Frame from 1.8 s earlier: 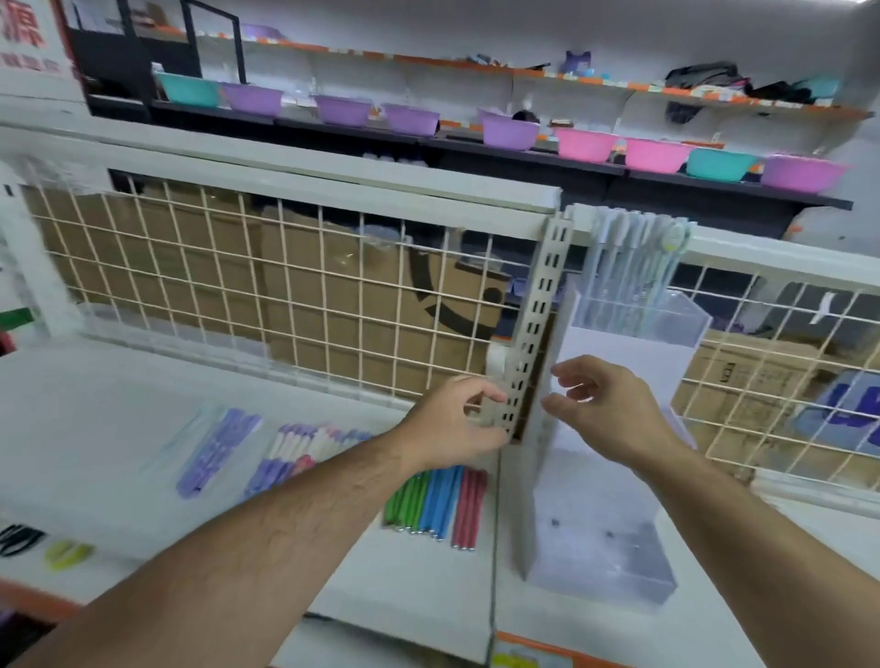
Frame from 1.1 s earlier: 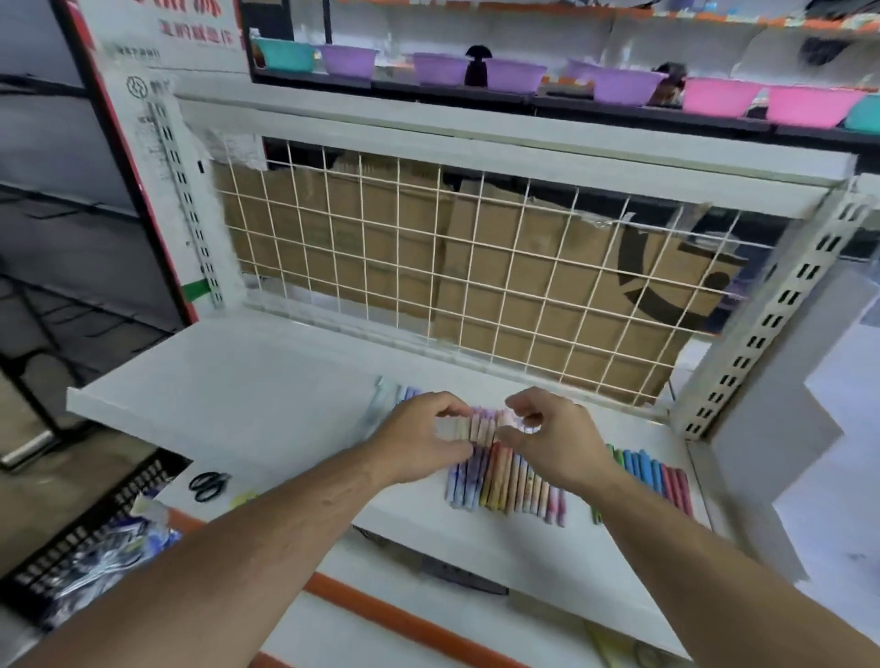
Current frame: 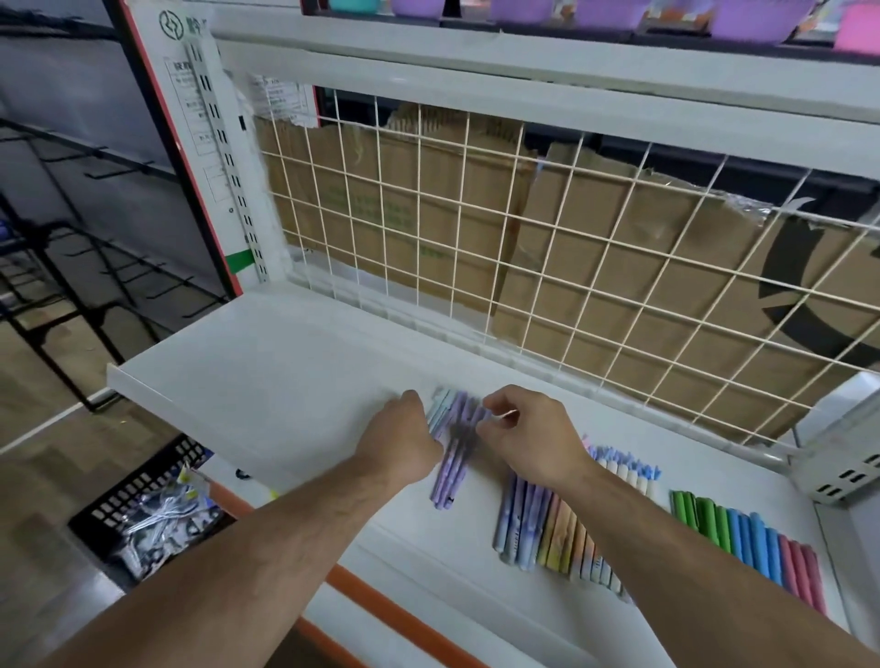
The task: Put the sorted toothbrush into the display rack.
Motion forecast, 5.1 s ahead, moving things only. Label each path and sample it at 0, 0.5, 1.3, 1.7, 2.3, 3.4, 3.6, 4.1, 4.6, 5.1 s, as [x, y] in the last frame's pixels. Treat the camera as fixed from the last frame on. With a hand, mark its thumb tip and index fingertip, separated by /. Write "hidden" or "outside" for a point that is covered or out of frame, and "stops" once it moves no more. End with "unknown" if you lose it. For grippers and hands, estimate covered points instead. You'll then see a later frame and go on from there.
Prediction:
pale mint toothbrush: [436, 406] [439, 404] [620, 428] outside outside outside outside outside outside outside
pale mint toothbrush: [444, 409] [446, 405] [628, 429] outside outside outside outside outside outside outside
purple toothbrush: [450, 424] [449, 407] [640, 428] outside outside outside outside outside outside outside
left hand: [432, 439]/[414, 411] [412, 429]/[408, 420] [601, 454]/[631, 476] [854, 546]/outside outside outside outside outside outside outside
right hand: [484, 421]/[484, 405] [493, 418]/[490, 422] [649, 486]/[644, 493] outside outside outside outside outside outside outside

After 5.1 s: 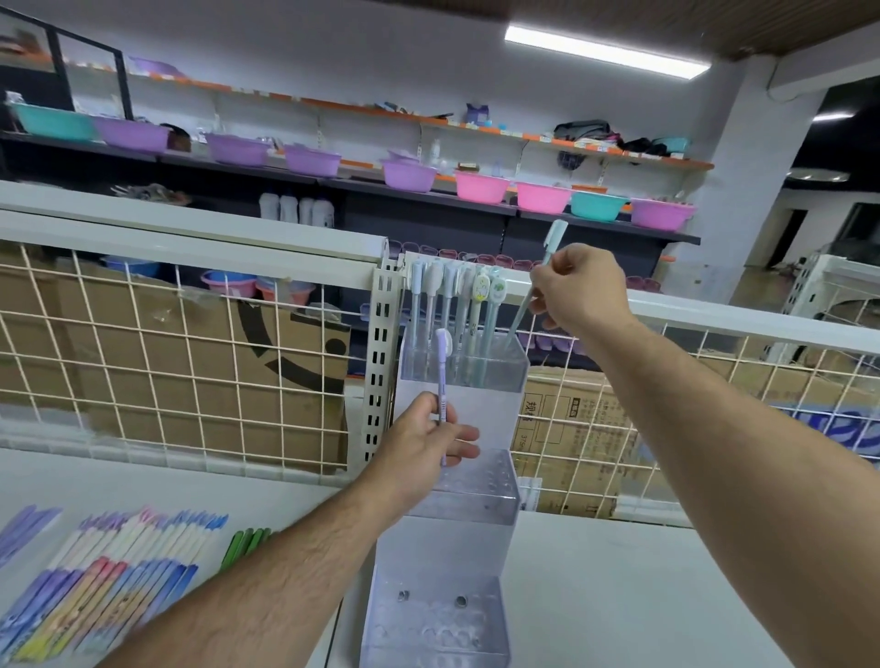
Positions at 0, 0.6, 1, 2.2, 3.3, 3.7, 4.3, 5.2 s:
pale mint toothbrush: [540, 269] [508, 289] [508, 298] hidden hidden hidden hidden hidden
purple toothbrush: [443, 386] [447, 377] [451, 376] [544, 304] [504, 322] [502, 321] [502, 321] hidden
left hand: [451, 420]/[455, 422] [447, 417]/[460, 425] [449, 419]/[463, 428] [471, 472]/[478, 447] [476, 484]/[482, 454] [470, 484]/[478, 448] [401, 551]/[418, 480] outside/[9, 547]
right hand: [540, 265]/[540, 272] [509, 283]/[508, 292] [506, 296]/[510, 304] [532, 312]/[536, 319] [503, 340]/[503, 341] [499, 396]/[507, 378] [442, 509]/[460, 456] [5, 585]/[61, 527]

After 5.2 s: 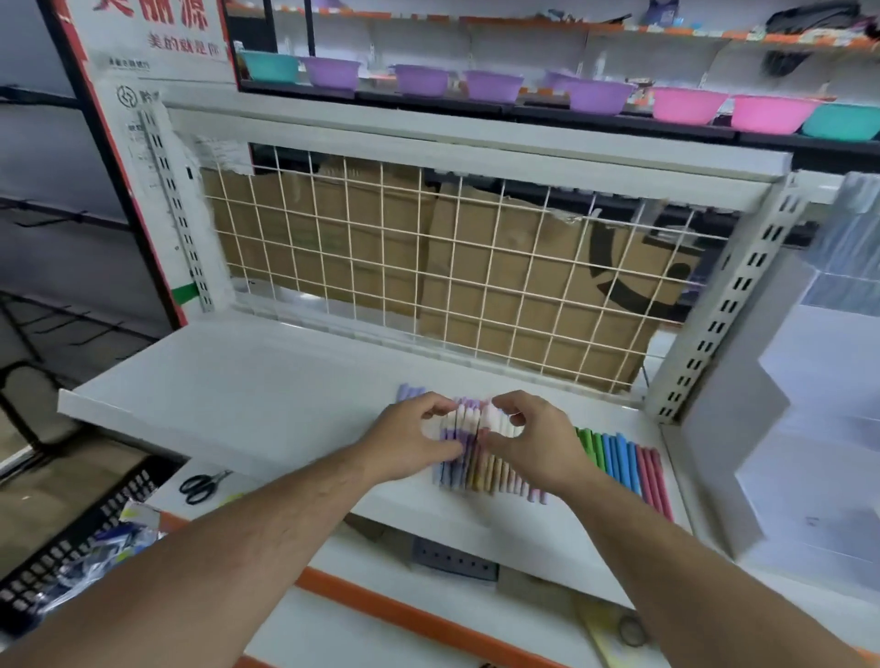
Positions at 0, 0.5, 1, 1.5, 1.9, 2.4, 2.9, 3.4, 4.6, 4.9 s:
purple toothbrush: [417, 394] [410, 407] [412, 395] [417, 375] [545, 368] [782, 385] [872, 327] outside outside outside
purple toothbrush: [408, 393] [403, 406] [405, 393] [410, 377] [532, 366] [770, 387] [860, 328] [872, 310] [857, 311] [867, 310]
purple toothbrush: [401, 393] [398, 405] [402, 395] [407, 379] [518, 366] [740, 383] [826, 336] [834, 318] [808, 319] [815, 318]
left hand: [461, 446]/[460, 406] [399, 445]/[385, 413] [391, 415]/[383, 406] [401, 394]/[405, 404] [524, 386]/[533, 392] [769, 436]/[798, 438] [865, 370]/outside outside [846, 342]/[863, 349] [854, 343]/[868, 351]
right hand: [484, 431]/[494, 397] [416, 413]/[429, 388] [428, 401]/[431, 386] [471, 413]/[471, 406] [567, 396]/[560, 390] [798, 413]/[809, 432] outside outside outside outside

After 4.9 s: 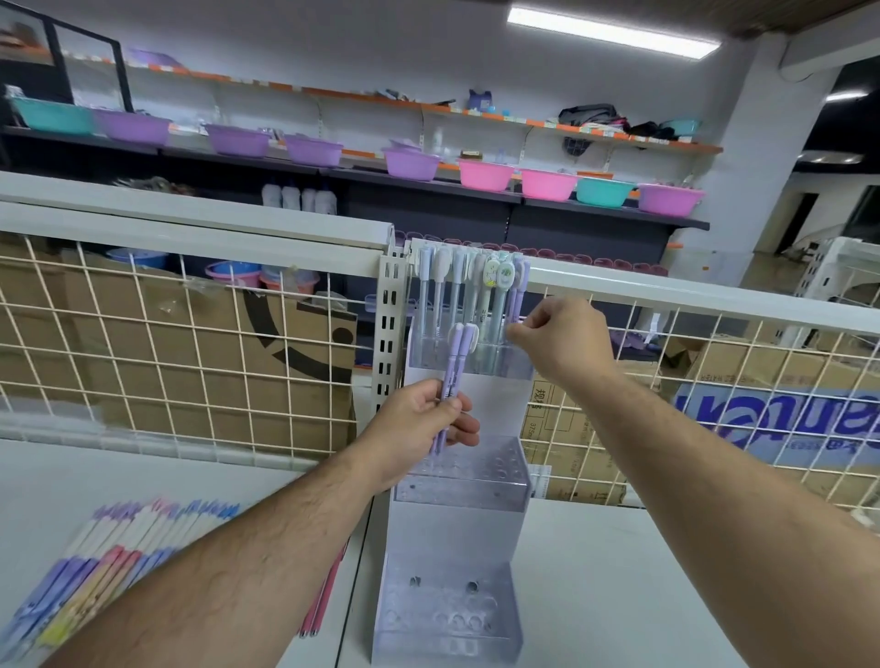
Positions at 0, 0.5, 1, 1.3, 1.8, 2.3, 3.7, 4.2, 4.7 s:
purple toothbrush: [458, 369] [469, 363] [569, 272] [556, 261] [530, 304] stops
purple toothbrush: [448, 376] [454, 377] [446, 377] [446, 376] [449, 377] [465, 376] [540, 295] [533, 305] [530, 318]
left hand: [453, 402]/[465, 408] [459, 400]/[475, 410] [451, 387]/[473, 389] [452, 386]/[474, 389] [455, 388]/[474, 394] [467, 412]/[475, 413] [477, 466]/[473, 446] stops
right hand: [506, 323]/[525, 337] [457, 381]/[468, 398] [556, 278]/[566, 296] [548, 262]/[552, 277] [518, 319]/[534, 327] [456, 392]/[466, 403] [526, 302]/[539, 315] [518, 317]/[536, 330] [512, 327]/[524, 338]

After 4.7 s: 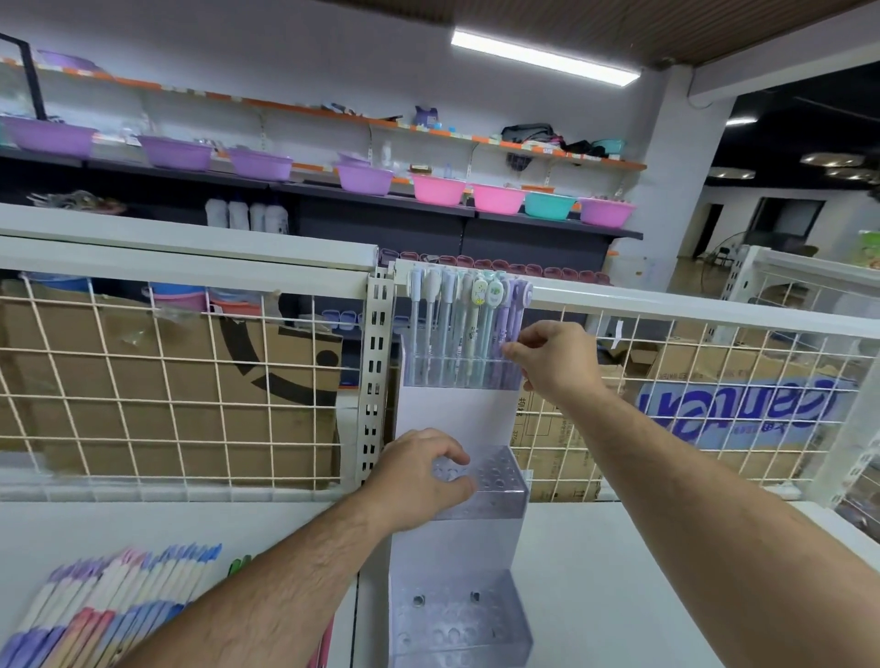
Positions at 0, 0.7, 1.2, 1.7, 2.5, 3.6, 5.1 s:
white and purple toothbrush: hidden hidden [2, 651] [2, 651] outside outside [375, 522]
white and purple toothbrush: hidden hidden [11, 651] [11, 651] outside outside [316, 572]
white and purple toothbrush: hidden hidden [19, 649] [19, 649] [9, 632] outside [304, 571]
left hand: [476, 477]/[469, 457] [459, 493]/[465, 459] [358, 600]/[371, 526] outside/[134, 630] outside outside [325, 609]/[339, 610]
right hand: [500, 342]/[512, 352] [485, 445]/[505, 409] [401, 563]/[418, 498] outside/[206, 591] [41, 651]/[64, 626] [73, 646]/[81, 643] [363, 551]/[366, 571]

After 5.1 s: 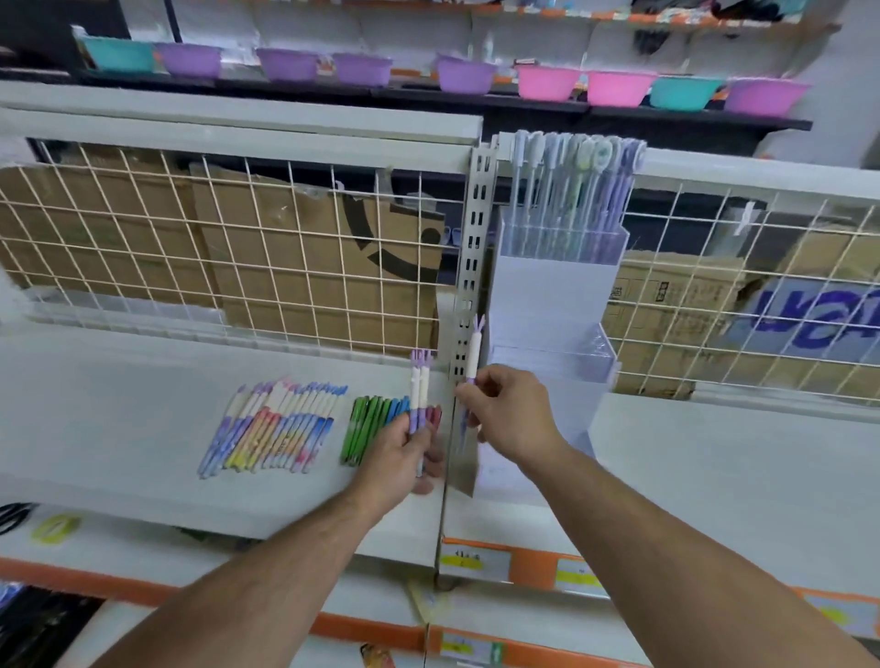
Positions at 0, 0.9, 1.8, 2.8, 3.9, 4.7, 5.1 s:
white and purple toothbrush: [472, 365] [518, 263] [505, 288] [498, 280] stops
white and purple toothbrush: [424, 399] [432, 408] [433, 407] [502, 289] stops
white and purple toothbrush: [414, 399] [423, 408] [423, 408] [428, 408] [428, 405] [439, 406] [517, 305]
left hand: [430, 427]/[440, 429] [423, 450]/[435, 453] [426, 446]/[437, 440] [424, 446]/[434, 460] [425, 448]/[436, 457] [441, 448]/[449, 456] [446, 496]/[442, 478]
right hand: [462, 385]/[464, 399] [513, 261]/[515, 273] [495, 299]/[509, 305] [506, 292]/[506, 301] [510, 294]/[517, 300] [430, 411]/[439, 423] [517, 286]/[523, 291]

